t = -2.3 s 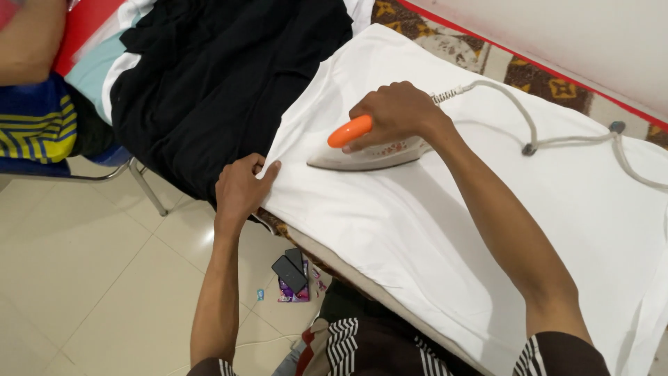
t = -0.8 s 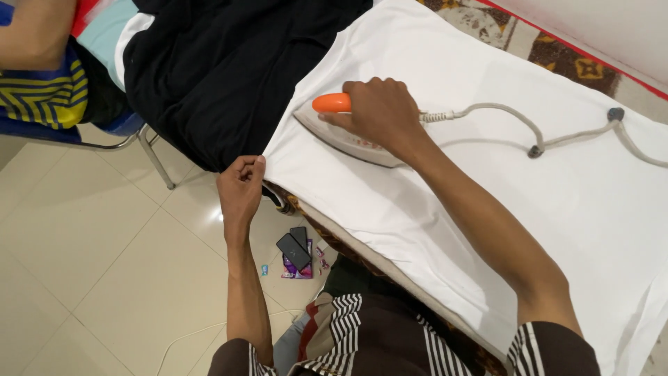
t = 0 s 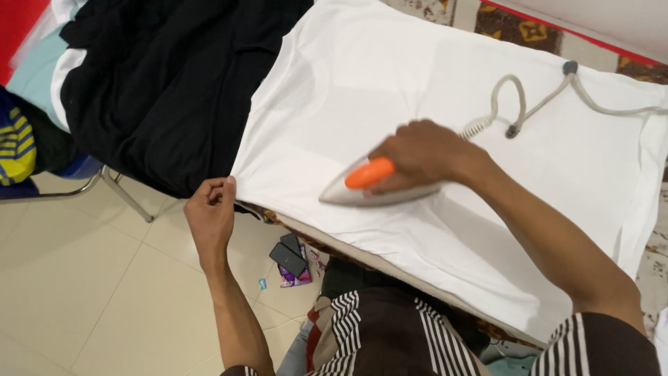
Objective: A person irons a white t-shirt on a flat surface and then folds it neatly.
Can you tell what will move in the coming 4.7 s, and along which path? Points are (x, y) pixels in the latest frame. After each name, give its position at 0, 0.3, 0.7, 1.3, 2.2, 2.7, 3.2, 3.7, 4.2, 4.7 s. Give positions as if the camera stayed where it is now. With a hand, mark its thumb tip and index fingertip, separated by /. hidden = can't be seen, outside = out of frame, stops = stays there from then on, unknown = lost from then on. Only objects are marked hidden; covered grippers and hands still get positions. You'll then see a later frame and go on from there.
white iron with orange handle: (381, 182) (425, 220) (456, 83) (425, 59) (487, 228) (512, 120) (523, 59) (616, 92) (596, 191) (566, 108)
left hand: (228, 180)/(234, 184) (238, 175)/(230, 176) (309, 121)/(295, 117) (325, 2)/(322, 26) (327, 8)/(322, 27) (332, 17)/(326, 29) (328, 16)/(323, 31) (329, 19)/(322, 30) (329, 22)/(319, 29) (390, 17)/(382, 25)
right hand: (367, 197)/(373, 179) (413, 243)/(436, 216) (433, 52)/(473, 61) (398, 48)/(420, 42) (468, 255)/(490, 241) (491, 103)/(517, 100) (498, 35)/(548, 42) (596, 60)/(646, 82) (576, 197)/(584, 192) (548, 82)/(571, 84)

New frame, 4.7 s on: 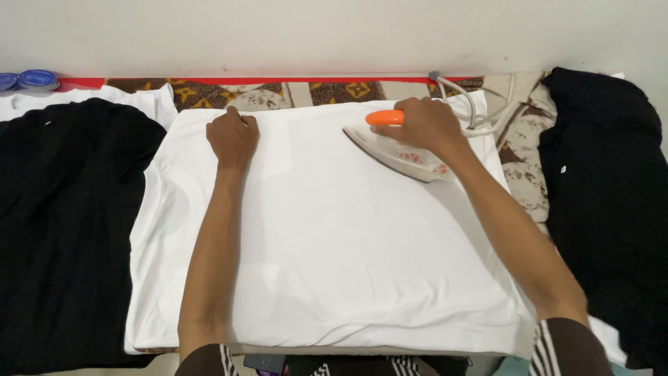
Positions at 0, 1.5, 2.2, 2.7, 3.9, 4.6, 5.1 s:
white iron with orange handle: (400, 144) (434, 127) (373, 135) (406, 115) (482, 222) (458, 287) (406, 307)
left hand: (241, 119)/(238, 126) (238, 103)/(237, 129) (242, 119)/(237, 131) (237, 119)/(234, 135) (232, 123)/(230, 136) stops
right hand: (374, 133)/(396, 124) (411, 117)/(429, 111) (349, 131)/(366, 116) (385, 91)/(408, 80) (458, 202)/(501, 220) (435, 288)/(464, 290) (386, 323)/(422, 314)

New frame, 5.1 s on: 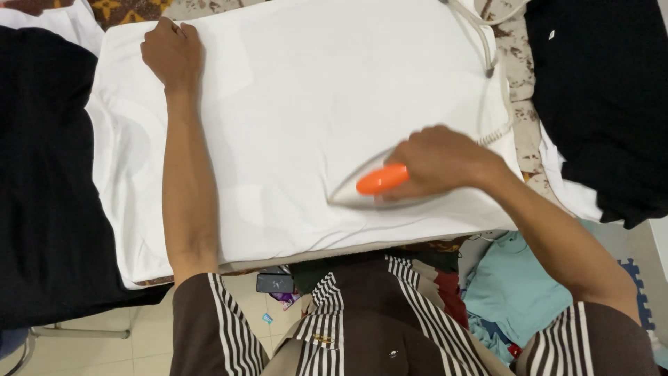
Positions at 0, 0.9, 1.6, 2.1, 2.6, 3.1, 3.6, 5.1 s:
white iron with orange handle: (397, 184) (348, 190) (298, 171) (369, 120) outside (449, 26) (482, 154) (385, 13)
right hand: (378, 202)/(413, 188) (328, 211)/(365, 196) (285, 192)/(308, 174) (346, 125)/(389, 119) outside (414, 24)/(461, 8) (461, 180)/(505, 166) outside

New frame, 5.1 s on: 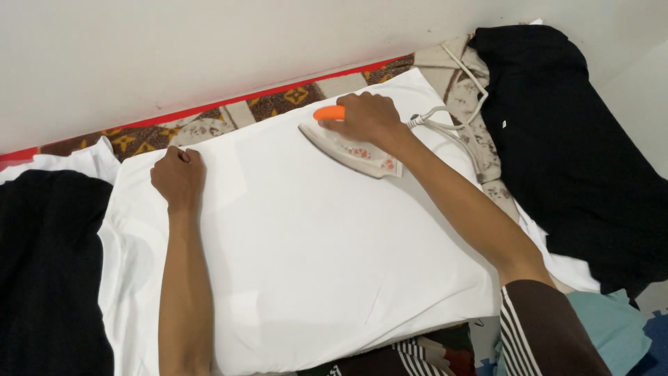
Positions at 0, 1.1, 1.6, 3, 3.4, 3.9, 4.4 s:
white iron with orange handle: (350, 140) (472, 31) (471, 41) (444, 63) stops
white t-shirt: (297, 240) (297, 240) (297, 240) (297, 240) (297, 240) (306, 230) (303, 223)
left hand: (187, 155)/(187, 167) (182, 152)/(184, 165) (183, 152)/(184, 165) (209, 150)/(192, 146) (149, 160)/(132, 153) (119, 150)/(122, 159) (120, 148)/(115, 148)
right hand: (323, 126)/(339, 115) outside/(500, 21) (494, 34)/(481, 57) unknown

